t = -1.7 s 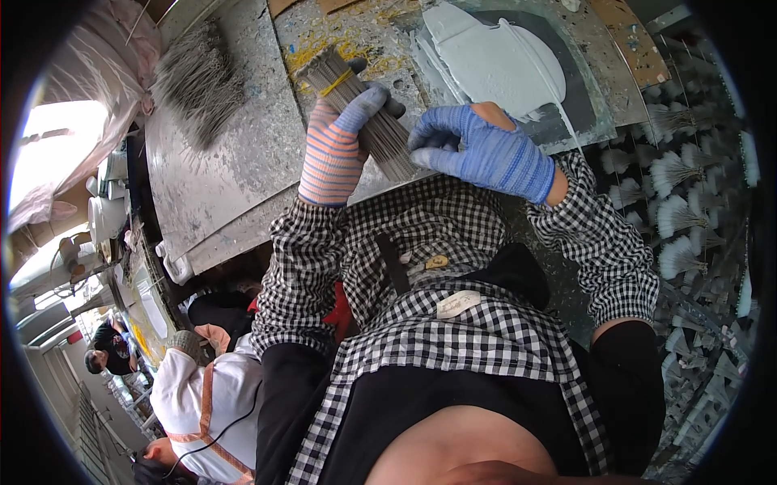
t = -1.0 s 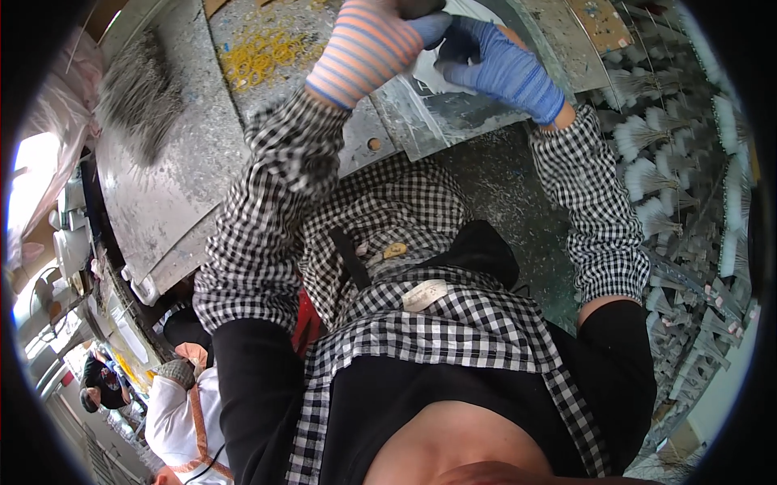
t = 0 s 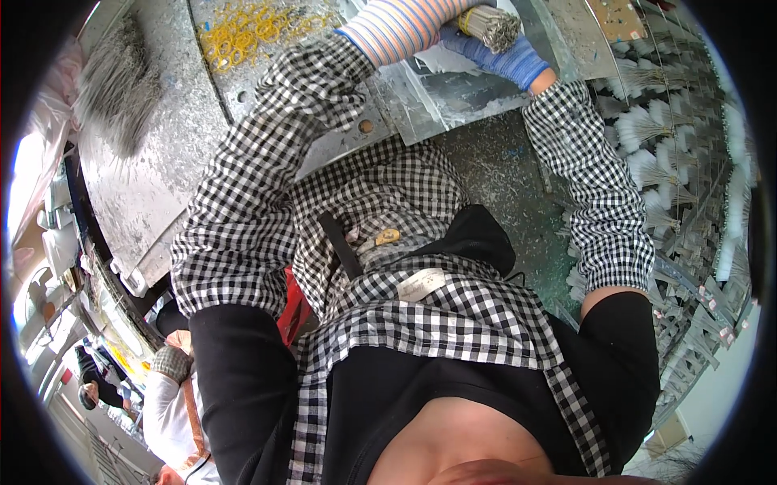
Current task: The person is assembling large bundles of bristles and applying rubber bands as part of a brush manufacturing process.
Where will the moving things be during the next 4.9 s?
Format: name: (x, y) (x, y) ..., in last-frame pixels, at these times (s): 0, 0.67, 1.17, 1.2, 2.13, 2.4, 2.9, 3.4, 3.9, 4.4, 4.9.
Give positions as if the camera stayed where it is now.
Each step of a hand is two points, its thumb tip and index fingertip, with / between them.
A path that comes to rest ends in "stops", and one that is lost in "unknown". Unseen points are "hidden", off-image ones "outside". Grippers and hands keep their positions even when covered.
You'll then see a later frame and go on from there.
grey bristle bundle: (483, 25) outside (139, 37) (133, 33) hidden hidden hidden hidden hidden hidden hidden
left hand: (461, 26)/(484, 4) (408, 61)/(415, 3) (196, 8)/outside (189, 11)/outside unknown
right hand: (442, 43)/(436, 21) (328, 11)/outside (121, 8)/outside (114, 23)/(112, 11) unknown

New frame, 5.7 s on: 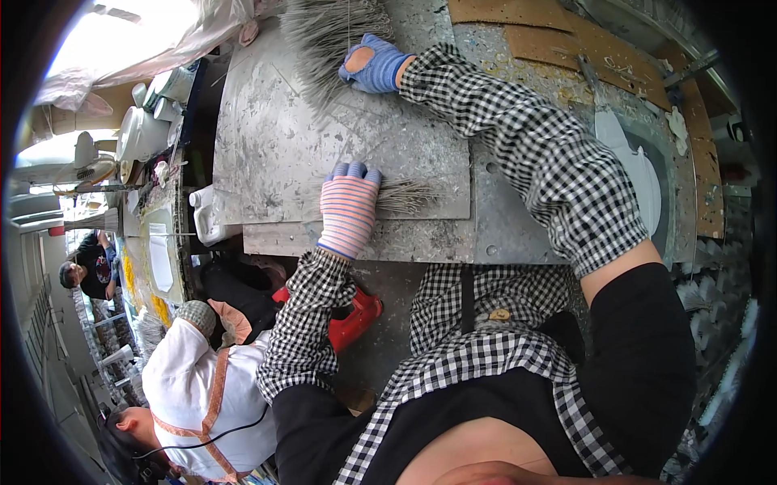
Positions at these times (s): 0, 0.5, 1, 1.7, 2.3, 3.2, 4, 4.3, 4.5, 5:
grey bristle bundle: (381, 196) (367, 181) (453, 95) (510, 171) (508, 184) (496, 318) (537, 245) (524, 249) (516, 256) (512, 261)
left hand: (369, 189)/(372, 176) (352, 173)/(353, 160) (475, 159)/(481, 129) (535, 183)/(535, 154) (554, 196)/(542, 147) (521, 345)/(513, 233) (425, 261)/(409, 251) (496, 301)/(499, 270) (521, 290)/(526, 282) (519, 313)/(519, 278)
right hand: (360, 82)/(355, 76) (409, 110)/(394, 107) (432, 134)/(446, 38) (516, 174)/(499, 148) (505, 239)/(528, 152) (495, 299)/(516, 246) (516, 292)/(516, 288) (502, 303)/(501, 291) (500, 302)/(496, 297) (492, 317)/(490, 288)

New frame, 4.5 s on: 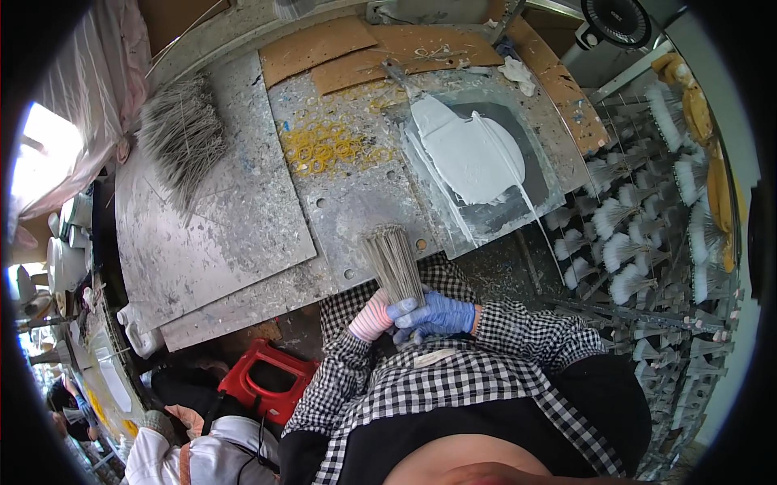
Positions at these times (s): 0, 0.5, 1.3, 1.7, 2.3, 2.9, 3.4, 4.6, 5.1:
grey bristle bundle: (397, 270) (393, 277) (414, 305) (373, 273) hidden hidden (288, 277) (405, 311) (380, 277)
left hand: (413, 300)/(421, 290) (416, 321)/(410, 289) (403, 305)/(406, 286) (413, 304)/(414, 251) (404, 223)/(395, 199) (392, 214)/(376, 184) (243, 265)/(250, 263) (339, 325)/(284, 274) (320, 333)/(305, 312)
right hand: (398, 319)/(395, 315) (396, 334)/(386, 310) (399, 330)/(385, 307) (395, 334)/(376, 303) (305, 267)/(273, 214) (284, 263)/(273, 220) (264, 385)/(207, 342) (392, 324)/(388, 284) (397, 332)/(396, 316)

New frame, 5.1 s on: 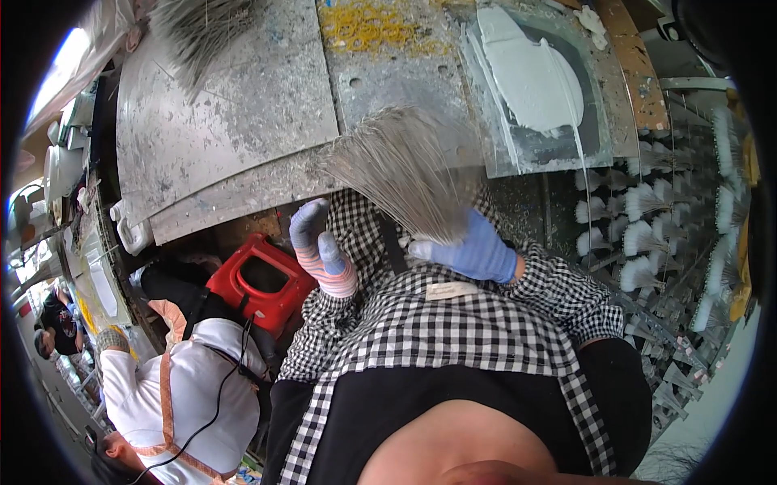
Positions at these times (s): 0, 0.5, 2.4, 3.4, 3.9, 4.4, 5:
grey bristle bundle: (407, 179) (422, 181) (422, 183) (415, 124) (409, 85) (385, 108) (414, 212)
left hand: (325, 233)/(311, 207) (388, 223)/(400, 208) (437, 238)/(431, 214) (447, 112)/(441, 85) (369, 121)/(363, 87) (426, 104)/(416, 105) (421, 309)/(485, 135)
right hand: (414, 247)/(416, 228) (415, 232)/(416, 227) (421, 241)/(413, 236) (321, 157)/(285, 79) (424, 120)/outside (393, 142)/(404, 90) (421, 278)/(384, 226)

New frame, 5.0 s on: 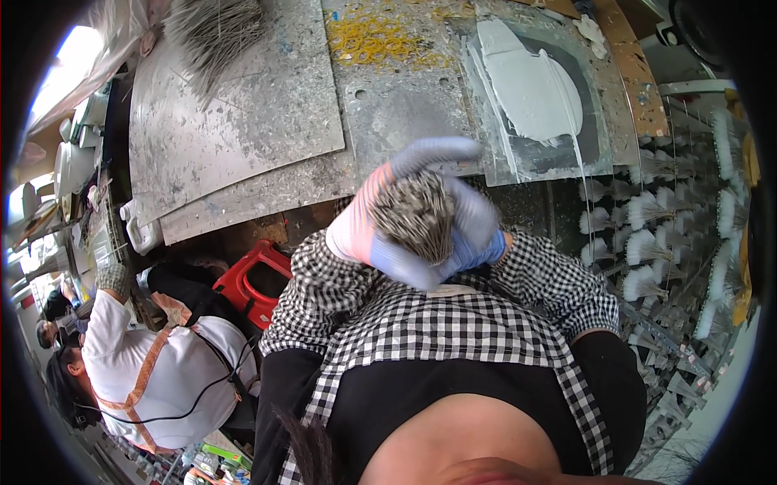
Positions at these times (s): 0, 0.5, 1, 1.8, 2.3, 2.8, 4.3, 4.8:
grey bristle bundle: (415, 216) (417, 110) (426, 112) hidden hidden (537, 102) (629, 146) hidden
left hand: (416, 302)/(479, 143) (458, 115)/(448, 88) (477, 123)/(456, 101) (479, 142)/(479, 110) (479, 142)/(463, 115) (518, 131)/(532, 73) (495, 153)/(495, 132) (601, 106)/(622, 86)
right hand: (421, 281)/(388, 231) (391, 142)/(406, 97) (394, 136)/(396, 104) (409, 145)/(410, 102) (415, 144)/(413, 106) (506, 109)/(486, 87) (601, 125)/(610, 122) (524, 101)/(533, 82)

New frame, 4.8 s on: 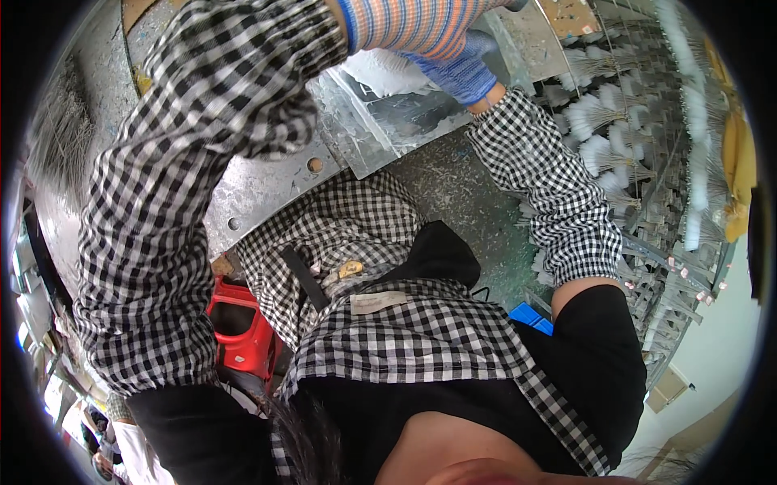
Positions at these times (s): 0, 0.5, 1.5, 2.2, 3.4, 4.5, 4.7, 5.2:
grey bristle bundle: hidden hidden hidden hidden (208, 138) (248, 171) (184, 206) (215, 241)
yellow rubber band: hidden hidden hidden hidden hidden (255, 114) (161, 182) (194, 227)
left hand: (498, 22)/outside (482, 42)/(479, 12) (470, 35)/(455, 6) (450, 39)/(472, 17) (210, 154)/(202, 125) (255, 183)/(234, 157) (209, 171)/(213, 147) (250, 190)/(254, 169)
right hand: (403, 42)/(406, 16) (408, 52)/(416, 24) (383, 55)/(393, 17) (391, 58)/(396, 14) (205, 68)/(199, 63) (192, 57)/(231, 42) (125, 129)/(131, 110) (156, 223)/(127, 186)

